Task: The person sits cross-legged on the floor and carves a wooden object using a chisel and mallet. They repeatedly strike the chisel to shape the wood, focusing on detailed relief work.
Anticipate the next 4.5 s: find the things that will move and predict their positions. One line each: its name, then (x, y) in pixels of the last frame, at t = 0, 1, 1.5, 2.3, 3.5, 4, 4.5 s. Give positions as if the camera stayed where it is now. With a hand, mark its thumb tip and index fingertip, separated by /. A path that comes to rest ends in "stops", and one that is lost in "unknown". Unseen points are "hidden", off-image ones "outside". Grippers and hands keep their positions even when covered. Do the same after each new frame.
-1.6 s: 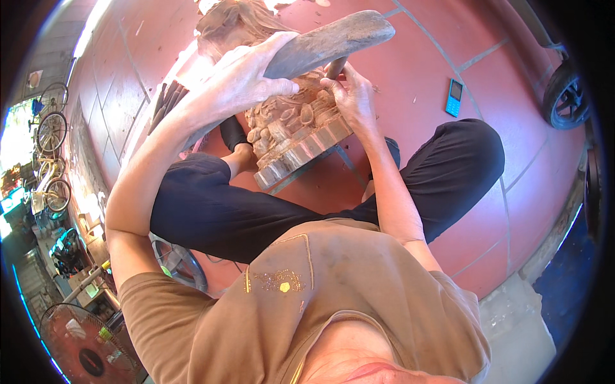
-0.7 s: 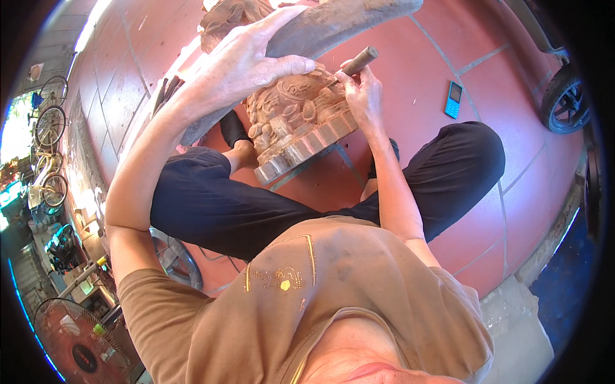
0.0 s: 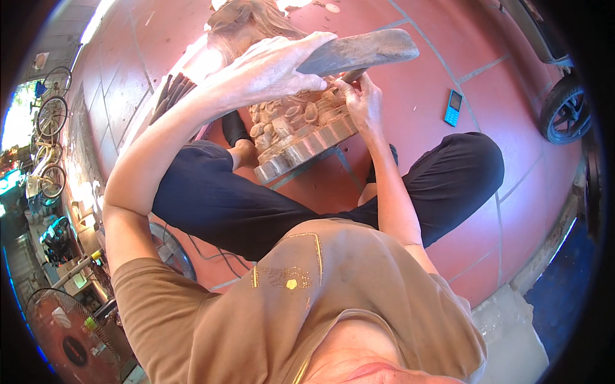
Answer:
long flat wooden mallet: (312, 61) (306, 47) (319, 49) (292, 54) (316, 70) (310, 55) (316, 62)
wooden-handled chisel: (349, 77) (352, 77) (351, 76) (372, 78) (363, 83) (362, 81) (358, 81)
left hand: (321, 82)/(331, 37) (328, 77)/(325, 24) (331, 75)/(339, 19) (310, 79)/(309, 24) (320, 91)/(336, 43) (324, 84)/(329, 27) (328, 85)/(342, 31)
right hand: (337, 82)/(343, 76) (341, 83)/(347, 76) (339, 82)/(345, 76) (358, 77)/(362, 73) (350, 84)/(355, 79) (351, 84)/(355, 79) (346, 86)/(351, 80)

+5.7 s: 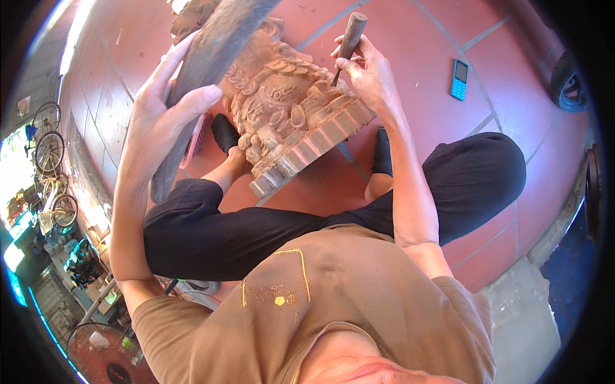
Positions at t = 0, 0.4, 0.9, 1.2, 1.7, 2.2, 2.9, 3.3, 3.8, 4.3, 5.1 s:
long flat wooden mallet: (200, 69) (190, 63) (194, 63) (192, 69) (197, 73) (197, 76) (203, 82) (198, 86) (196, 89) (191, 95) (189, 101)
wooden-handled chisel: (347, 49) (332, 51) (337, 51) (345, 54) (344, 58) (350, 56) (353, 58) (360, 56) (364, 60) (356, 59) (361, 55)
left hand: (214, 89)/(202, 40) (196, 85)/(178, 54) (202, 85)/(182, 55) (199, 89)/(180, 57) (206, 94)/(190, 55) (205, 95)/(191, 53) (214, 99)/(202, 58) (208, 103)/(193, 58) (210, 107)/(195, 55) (202, 118)/(186, 67) (201, 116)/(187, 68)
right hand: (337, 58)/(337, 43) (326, 64)/(322, 47) (335, 64)/(327, 49) (339, 65)/(334, 51) (332, 64)/(336, 59) (338, 60)/(338, 55) (343, 61)/(343, 57) (346, 57)/(352, 52) (351, 60)/(358, 56) (345, 59)/(348, 53) (347, 52)/(351, 47)

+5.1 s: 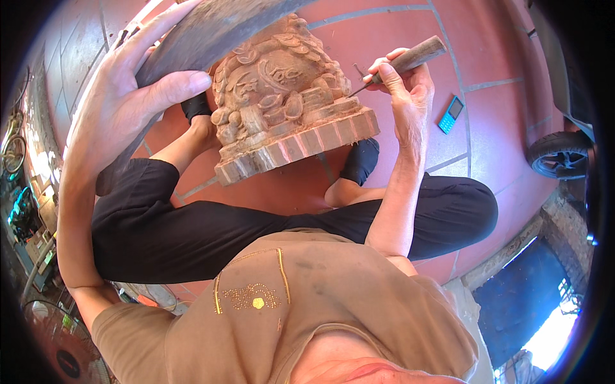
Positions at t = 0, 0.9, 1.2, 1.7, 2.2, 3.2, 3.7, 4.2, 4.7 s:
long flat wooden mallet: (183, 53) (217, 147) (245, 124) (245, 108) (233, 111) (227, 108) (235, 93) (242, 100) (232, 109)
wooden-handled chisel: (392, 69) (331, 56) (352, 56) (335, 59) (325, 67) (354, 63) (385, 57) (366, 62) (351, 59)
left hand: (195, 78)/(196, 7) (250, 187)/(205, 90) (277, 159)/(228, 89) (269, 141)/(228, 87) (264, 146)/(210, 80) (248, 127)/(211, 81) (254, 106)/(223, 82) (260, 111)/(228, 85) (247, 126)/(218, 83)
right hand: (380, 60)/(384, 56) (321, 66)/(326, 51) (337, 64)/(336, 48) (323, 73)/(322, 52) (318, 85)/(318, 59) (343, 78)/(343, 60) (377, 56)/(378, 45) (353, 75)/(354, 63) (338, 73)/(343, 59)

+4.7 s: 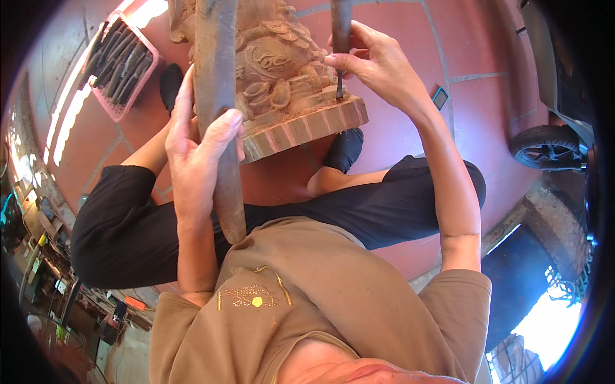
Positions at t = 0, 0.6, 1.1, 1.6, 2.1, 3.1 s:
long flat wooden mallet: (217, 96) (146, 115) (255, 77) (249, 93) (169, 75) (244, 72)
wooden-handled chisel: (340, 46) (332, 52) (337, 63) (340, 62) (361, 68) (373, 66)
left hand: (234, 113)/(202, 69) (208, 145)/outside (279, 124)/(273, 11) (274, 134)/(274, 28) unknown
right hand: (327, 60)/(332, 46) (317, 73)/(334, 53) (323, 81)/(335, 65) (328, 81)/(335, 61) (345, 84)/(347, 71) (355, 76)/(357, 66)

